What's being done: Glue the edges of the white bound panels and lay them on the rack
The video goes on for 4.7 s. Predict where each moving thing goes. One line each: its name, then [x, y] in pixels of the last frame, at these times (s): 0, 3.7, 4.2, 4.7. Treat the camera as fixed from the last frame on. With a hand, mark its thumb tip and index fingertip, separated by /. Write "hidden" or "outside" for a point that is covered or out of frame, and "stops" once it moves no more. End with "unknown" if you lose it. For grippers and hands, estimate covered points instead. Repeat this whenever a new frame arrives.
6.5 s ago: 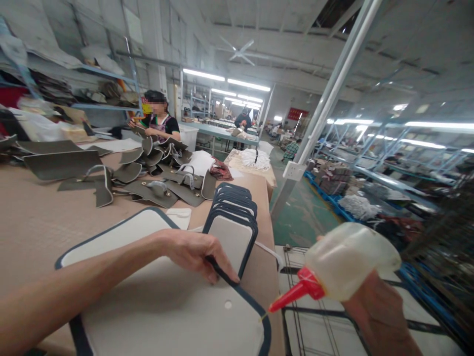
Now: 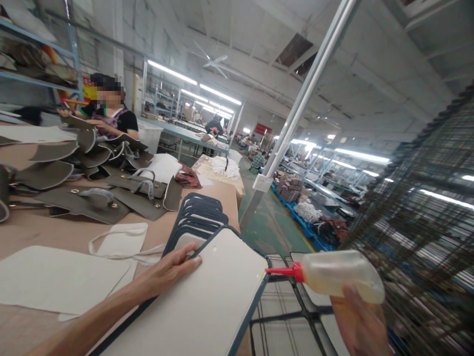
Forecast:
glue bottle with red nozzle: [337, 275] hidden [360, 316] [351, 301]
white panel with navy binding: [200, 302] [200, 305] [206, 302] [220, 289]
left hand: [206, 258]/[203, 262] [230, 237]/[226, 234] [233, 237]/[226, 235] [233, 244]/[227, 241]

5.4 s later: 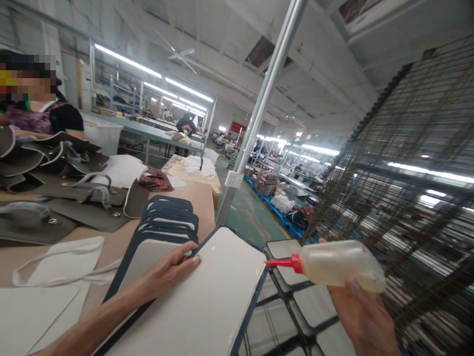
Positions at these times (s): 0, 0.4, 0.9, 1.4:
glue bottle with red nozzle: [338, 265] [340, 265] [340, 252] [375, 261]
right hand: [348, 271]/[346, 246] [350, 268]/[352, 243] [354, 249]/[345, 230] [358, 271]/[360, 241]

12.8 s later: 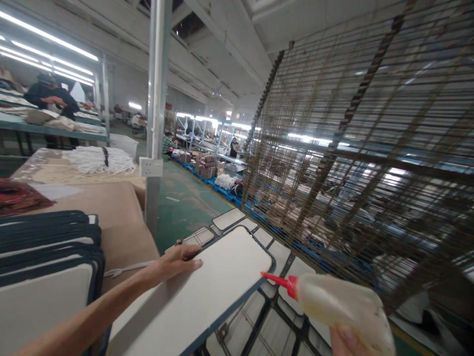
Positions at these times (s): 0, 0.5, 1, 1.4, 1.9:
glue bottle with red nozzle: hidden hidden [334, 291] [329, 281] [374, 221]
white panel with navy binding: [194, 295] [191, 298] [187, 304] [189, 309] [187, 318]
left hand: [205, 264]/[208, 265] [201, 263]/[201, 263] [200, 265]/[199, 265] [195, 274]/[196, 272] [193, 278]/[195, 278]

